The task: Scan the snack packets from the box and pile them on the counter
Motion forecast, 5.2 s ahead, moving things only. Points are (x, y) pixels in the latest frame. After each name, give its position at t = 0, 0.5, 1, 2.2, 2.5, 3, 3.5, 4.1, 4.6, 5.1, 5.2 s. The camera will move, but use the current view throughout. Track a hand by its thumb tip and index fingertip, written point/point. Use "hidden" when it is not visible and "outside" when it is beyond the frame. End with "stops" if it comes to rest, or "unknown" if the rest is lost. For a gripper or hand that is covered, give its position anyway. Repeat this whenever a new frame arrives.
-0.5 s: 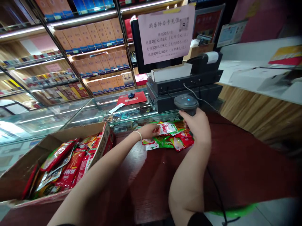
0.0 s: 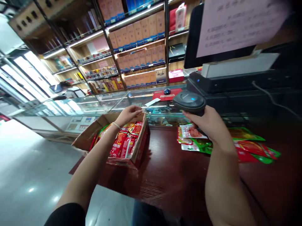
black barcode scanner: (190, 102) (152, 117) (152, 116) (210, 127) (197, 134) (191, 141) (230, 124) (298, 123) (228, 115) (140, 125) (132, 127)
red snack packet with white stripe: hidden hidden (136, 135) (167, 127) (163, 127) (162, 130) (174, 124) (227, 131) stops
left hand: (143, 113)/(143, 111) (132, 125)/(131, 124) (136, 132)/(134, 131) (168, 127)/(173, 128) (168, 131)/(165, 129) (167, 131)/(163, 129) (179, 133)/(176, 130) (243, 144)/(241, 135) (188, 129)/(189, 123) (107, 133)/(107, 129) (107, 135)/(105, 131)
right hand: (184, 112)/(185, 110) (150, 126)/(151, 120) (150, 126)/(151, 120) (208, 136)/(213, 131) (198, 142)/(201, 130) (193, 149)/(191, 135) (225, 132)/(230, 127) (281, 129)/(287, 126) (217, 124)/(219, 121) (136, 133)/(138, 126) (132, 135)/(134, 128)

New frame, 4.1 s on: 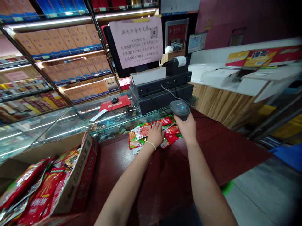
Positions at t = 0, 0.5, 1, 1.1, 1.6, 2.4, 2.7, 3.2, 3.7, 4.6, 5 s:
black barcode scanner: (180, 109) (147, 115) (66, 154) (54, 162) (63, 162) (139, 140) (142, 152) (145, 148) (148, 142) (60, 160) (85, 148)
orange and red snack packet: hidden hidden (13, 182) (16, 180) (18, 185) (109, 138) (117, 142) (129, 140) stops
red snack packet with white stripe: hidden hidden hidden hidden hidden (20, 187) (20, 187) (20, 187) (20, 187) (28, 181) (12, 170)
left hand: (167, 132)/(165, 125) (116, 140)/(116, 133) (7, 193)/(5, 187) (10, 195)/(5, 190) (11, 197)/(6, 202) (96, 145)/(98, 140) (109, 146)/(109, 143) (121, 147)/(125, 141) (120, 147)/(122, 142) (27, 195)/(22, 186) (7, 177)/(13, 177)
right hand: (175, 116)/(179, 112) (141, 125)/(145, 121) (60, 170)/(65, 157) (53, 174)/(58, 162) (65, 174)/(66, 162) (139, 149)/(141, 134) (146, 157)/(144, 146) (148, 154)/(147, 146) (149, 149)/(152, 140) (66, 168)/(65, 154) (89, 156)/(89, 145)

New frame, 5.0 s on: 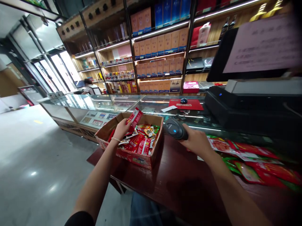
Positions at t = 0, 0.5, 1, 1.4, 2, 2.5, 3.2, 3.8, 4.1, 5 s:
black barcode scanner: (176, 129) (237, 135) (221, 151) (222, 152) (240, 146) (234, 145) (172, 126) (153, 127) (161, 126) (238, 138)
red snack packet with white stripe: (134, 119) (196, 121) (190, 137) (191, 137) (191, 141) (194, 142) (192, 145) stops
red snack packet with white stripe: hidden (128, 129) (128, 129) (128, 129) (128, 129) (128, 129) (127, 129) (127, 129) (128, 118) (193, 128)
left hand: (133, 122)/(132, 123) (192, 130)/(189, 129) (188, 141)/(188, 140) (188, 142)/(188, 141) (188, 145)/(189, 142) (198, 153)/(195, 144) (136, 123)/(137, 119) (131, 135)/(130, 133) (126, 122)/(126, 119) (193, 134)/(189, 133)
right hand: (178, 136)/(178, 128) (235, 144)/(242, 137) (222, 159)/(223, 145) (221, 161)/(223, 146) (235, 154)/(241, 147) (230, 152)/(234, 145) (169, 133)/(171, 124) (151, 133)/(153, 125) (159, 133)/(161, 124) (231, 146)/(234, 137)

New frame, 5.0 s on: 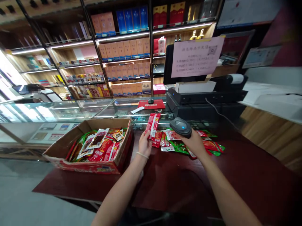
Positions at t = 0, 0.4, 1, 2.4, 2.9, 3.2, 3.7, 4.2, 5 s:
black barcode scanner: (181, 127) (177, 134) (172, 143) (145, 128) (123, 132) (132, 131) (163, 126) (185, 135) (178, 143)
red snack packet with white stripe: (152, 126) (143, 131) (145, 131) (154, 140) stops
white snack packet with dark window: (98, 139) (98, 139) (98, 139) hidden (99, 137) (98, 127) (121, 111) (151, 131) (148, 132)
left hand: (151, 131)/(150, 130) (151, 136)/(148, 135) (150, 136)/(149, 135) (103, 128)/(103, 125) (98, 145)/(94, 143) (92, 133)/(93, 132) (124, 120)/(121, 118) (156, 136)/(153, 134) (154, 136)/(151, 135)

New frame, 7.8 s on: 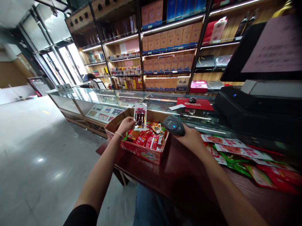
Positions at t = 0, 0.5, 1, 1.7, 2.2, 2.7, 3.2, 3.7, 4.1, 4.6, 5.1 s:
black barcode scanner: (174, 126) (217, 132) (254, 152) (242, 165) (291, 159) outside (277, 152) (198, 130) (179, 131) (187, 132) (229, 135)
white snack packet with dark window: (140, 117) (176, 109) (201, 130) (192, 130) (210, 129) (230, 141) stops
red snack packet with white stripe: hidden hidden hidden hidden hidden hidden hidden (147, 137) (145, 136) (144, 123) (199, 130)
left hand: (137, 121)/(135, 122) (179, 119)/(171, 119) (207, 139)/(198, 139) (196, 138)/(191, 139) (203, 137)/(203, 137) (223, 147)/(228, 148) (219, 135)/(224, 132) (153, 123)/(153, 120) (147, 142)/(146, 129) (146, 124)/(145, 123) (199, 131)/(194, 122)
right hand: (175, 133)/(175, 125) (217, 141)/(218, 135) (257, 162)/(256, 152) (248, 177)/(244, 163) (282, 165)/(289, 156) (297, 166)/outside (266, 159)/(268, 153) (197, 139)/(197, 131) (180, 139)/(178, 131) (188, 139)/(186, 129) (225, 144)/(227, 137)

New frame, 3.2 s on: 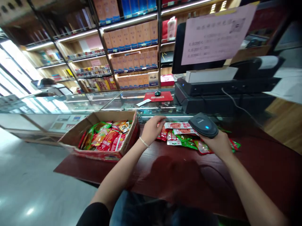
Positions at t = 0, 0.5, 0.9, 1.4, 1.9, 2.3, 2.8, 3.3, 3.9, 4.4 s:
black barcode scanner: (203, 126) (150, 122) (136, 126) (142, 126) (173, 120) (185, 127) (176, 136) (204, 124) (232, 124) (214, 121)
red snack packet with white stripe: hidden (107, 140) (110, 139) (103, 126) (142, 123) (158, 128) (158, 130) (160, 126) (199, 126) (192, 124)
left hand: (164, 122)/(168, 119) (111, 125)/(112, 121) (112, 144)/(112, 131) (106, 126)/(106, 125) (143, 124)/(142, 116) (158, 131)/(157, 128) (155, 133)/(156, 130) (158, 130)/(159, 126) (193, 130)/(196, 127) (180, 123)/(182, 119)
right hand: (197, 133)/(200, 128) (150, 130)/(150, 123) (137, 134)/(136, 126) (143, 132)/(142, 123) (172, 129)/(174, 122) (182, 134)/(185, 127) (176, 143)/(176, 133) (199, 130)/(203, 126) (224, 129)/(228, 127) (204, 125)/(205, 130)

